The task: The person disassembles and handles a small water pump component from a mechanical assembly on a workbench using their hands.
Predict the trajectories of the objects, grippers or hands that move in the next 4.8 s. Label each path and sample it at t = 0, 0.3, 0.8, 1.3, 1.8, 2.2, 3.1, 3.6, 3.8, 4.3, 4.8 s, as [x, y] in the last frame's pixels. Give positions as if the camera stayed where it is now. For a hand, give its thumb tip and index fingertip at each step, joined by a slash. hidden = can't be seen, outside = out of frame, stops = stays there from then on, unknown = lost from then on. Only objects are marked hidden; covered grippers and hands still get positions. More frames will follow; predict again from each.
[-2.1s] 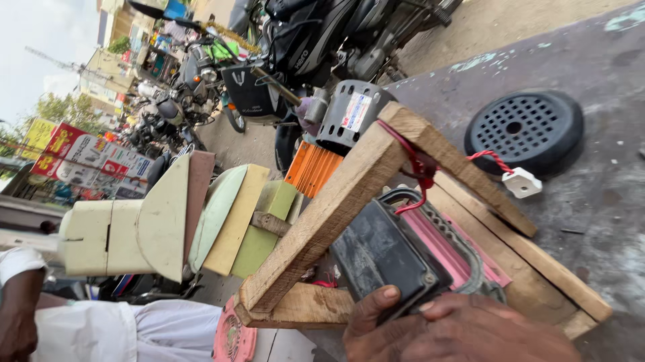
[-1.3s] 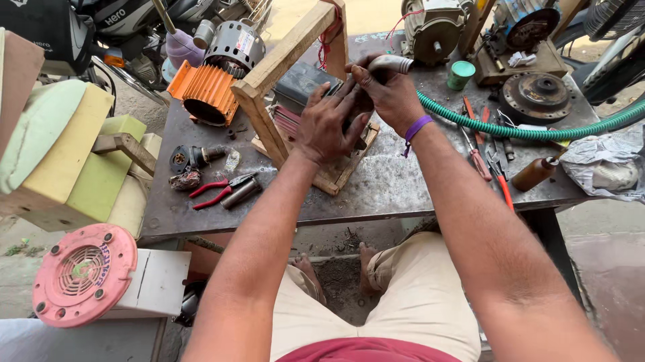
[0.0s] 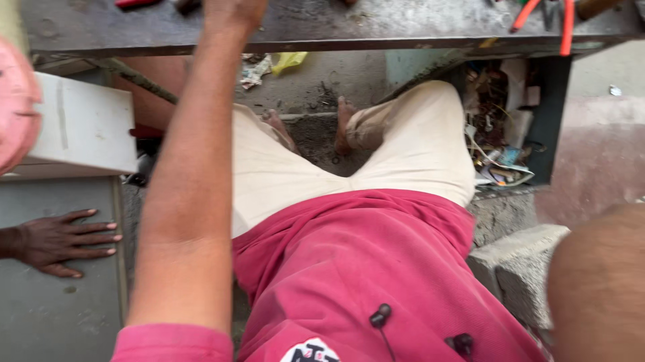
right hand: [450, 313]/[435, 268] [473, 305]/[459, 261] [425, 195]/[419, 161] outside outside outside outside outside outside outside outside

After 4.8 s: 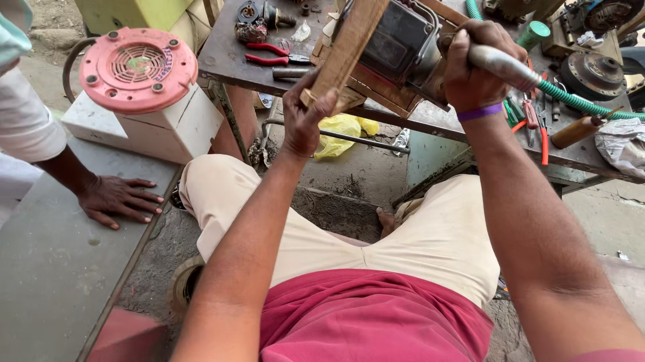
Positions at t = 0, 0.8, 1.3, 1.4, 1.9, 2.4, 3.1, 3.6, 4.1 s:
water pump on wooden carrying frame: [383, 45] [366, 91] [370, 91] [371, 90] [400, 44] [411, 19] [402, 54] [411, 56] [403, 51]
left hand: [335, 97]/[332, 70] [332, 161]/[319, 129] [331, 162]/[319, 130] [331, 161]/[319, 129] [356, 110]/[345, 70] outside outside/[349, 11] outside [249, 28]/[228, 14]
right hand: [467, 40]/[465, 37] [425, 111]/[425, 100] [424, 113]/[425, 102] [425, 113]/[426, 102] [465, 57]/[461, 53] outside/[471, 2] outside [475, 16]/[468, 23] outside/[473, 8]

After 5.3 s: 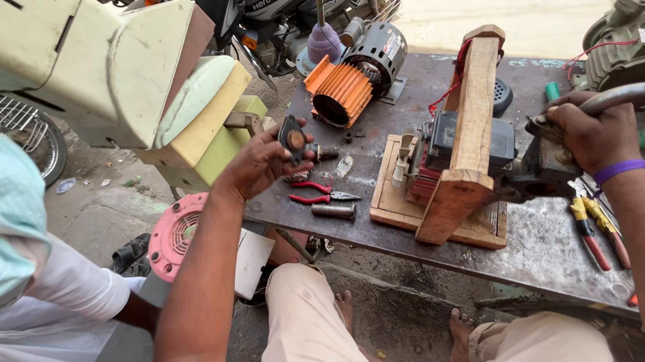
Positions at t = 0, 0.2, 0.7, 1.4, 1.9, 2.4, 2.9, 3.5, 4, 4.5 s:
black oval valve plate with brass centre: [293, 139] [322, 222] [419, 328] [447, 347] [446, 343] [433, 344] [433, 335] [421, 312] [404, 299] [409, 291]
flanged metal pipe fitting: [322, 153] [322, 153] [322, 153] [322, 153] [322, 153] [322, 153] [322, 153] [322, 153] [317, 154] [296, 135]
left hand: [286, 156]/[302, 126] [314, 245]/[334, 195] [419, 345]/[431, 312] [447, 353]/[442, 338] [443, 349]/[436, 333] [435, 352]/[433, 331] [424, 346]/[421, 330] [405, 314]/[409, 308] [318, 166]/[305, 160] [289, 132]/[285, 134]
right hand: [560, 112]/[556, 114] [568, 123]/[592, 110] outside/[444, 349] [472, 361]/[468, 339] outside/[463, 332] outside/[460, 333] [441, 346]/[443, 319] [437, 326]/[434, 306] [416, 307]/[414, 295] [422, 296]/[419, 287]

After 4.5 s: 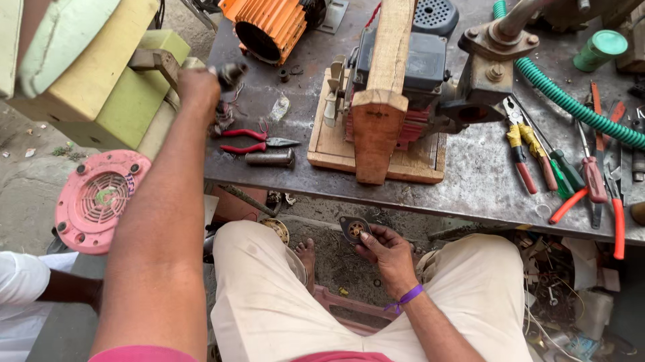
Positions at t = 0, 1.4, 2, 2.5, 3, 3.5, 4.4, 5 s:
black oval valve plate with brass centre: [357, 231] [403, 257] [408, 257] [397, 267] [391, 278] [359, 265] [362, 264] [366, 265]
flanged metal pipe fitting: [228, 74] [346, 242] [353, 255] [350, 244] [357, 251] [318, 238] [344, 249] [346, 245]
black oval ring gasket: hidden hidden hidden hidden [390, 265] [413, 270] [382, 289] [409, 292]
left hand: [213, 69]/[210, 71] [336, 259]/[364, 252] [338, 251]/[362, 247] [364, 264]/[353, 227] [359, 275]/[361, 237] [343, 255]/[327, 227] [324, 243]/[389, 254] [340, 249]/[382, 259]
right hand: [366, 235]/[365, 227] [411, 270]/[407, 241] [423, 275]/[421, 248] [410, 276]/[410, 248] [404, 278]/[402, 268] [424, 283]/[430, 263] [374, 302]/[375, 291] [399, 300]/[398, 287]

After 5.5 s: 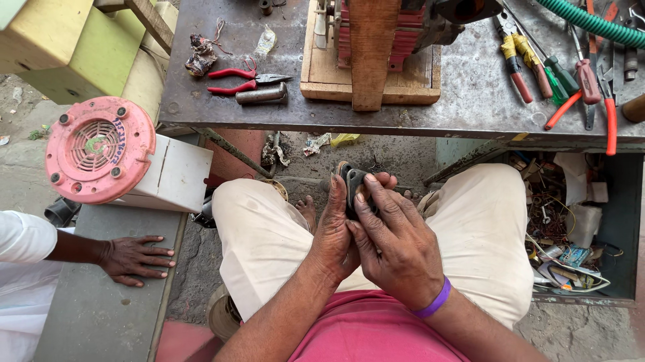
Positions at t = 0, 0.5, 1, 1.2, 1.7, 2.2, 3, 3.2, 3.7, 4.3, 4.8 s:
black oval valve plate with brass centre: [355, 191] [376, 210] [394, 212] [395, 214] [401, 231] [400, 227] [388, 222] [372, 231] [349, 234] [357, 228] [368, 223]
flanged metal pipe fitting: [340, 178] [367, 182] [382, 189] [384, 189] [385, 205] [388, 205] hidden hidden hidden hidden hidden
black oval ring gasket: [361, 193] [374, 205] [392, 207] [393, 209] [400, 227] [400, 225] [388, 220] [372, 231] [352, 232] [360, 226] [368, 223]
left hand: [329, 182]/[379, 180] [351, 181]/[382, 183] [368, 188]/[398, 192] [368, 188]/[408, 201] [377, 198]/[404, 229] [393, 219]/[398, 214] [375, 215]/[380, 202] [356, 222]/[370, 218] [332, 222]/[352, 223] [339, 213]/[360, 216] [352, 213]/[366, 202]
right hand: [354, 222]/[357, 195] [366, 226]/[388, 195] [377, 227]/[407, 197] [377, 230]/[406, 201] [410, 218]/[416, 186] [411, 213]/[411, 192] [400, 221]/[396, 206] [392, 214]/[393, 188] outside [442, 118]/[459, 97] [366, 246]/[366, 203]

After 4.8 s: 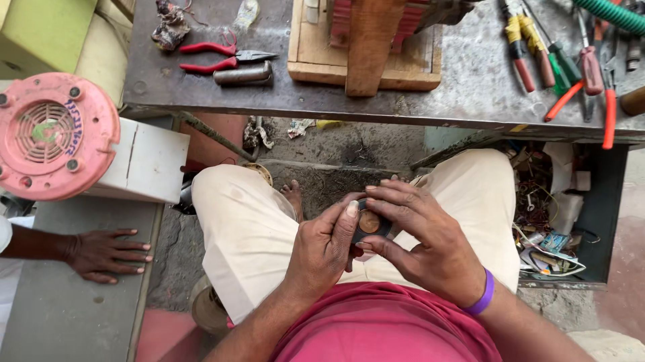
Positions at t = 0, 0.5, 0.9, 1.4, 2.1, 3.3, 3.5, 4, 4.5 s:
black oval valve plate with brass centre: [369, 221] [373, 226] [383, 229] [380, 230] [375, 232] [385, 221] [380, 219] [378, 214] [376, 215]
black oval ring gasket: [369, 221] [374, 223] [384, 227] [382, 227] [377, 229] [386, 218] [380, 215] stops
left hand: [351, 210]/[364, 196] [357, 220]/[366, 200] [372, 225]/[371, 200] [367, 231]/[365, 202] [366, 244]/[364, 204] [381, 236]/[371, 196] [372, 230]/[366, 193] [365, 222]/[363, 189] [361, 224]/[361, 189]
right hand: [366, 247]/[369, 201] [373, 251]/[377, 212] [376, 247]/[390, 204] [383, 248]/[392, 193] [391, 236]/[392, 196] [398, 222]/[406, 193] [396, 217]/[403, 201] [395, 217]/[408, 191] [386, 229]/[418, 188]

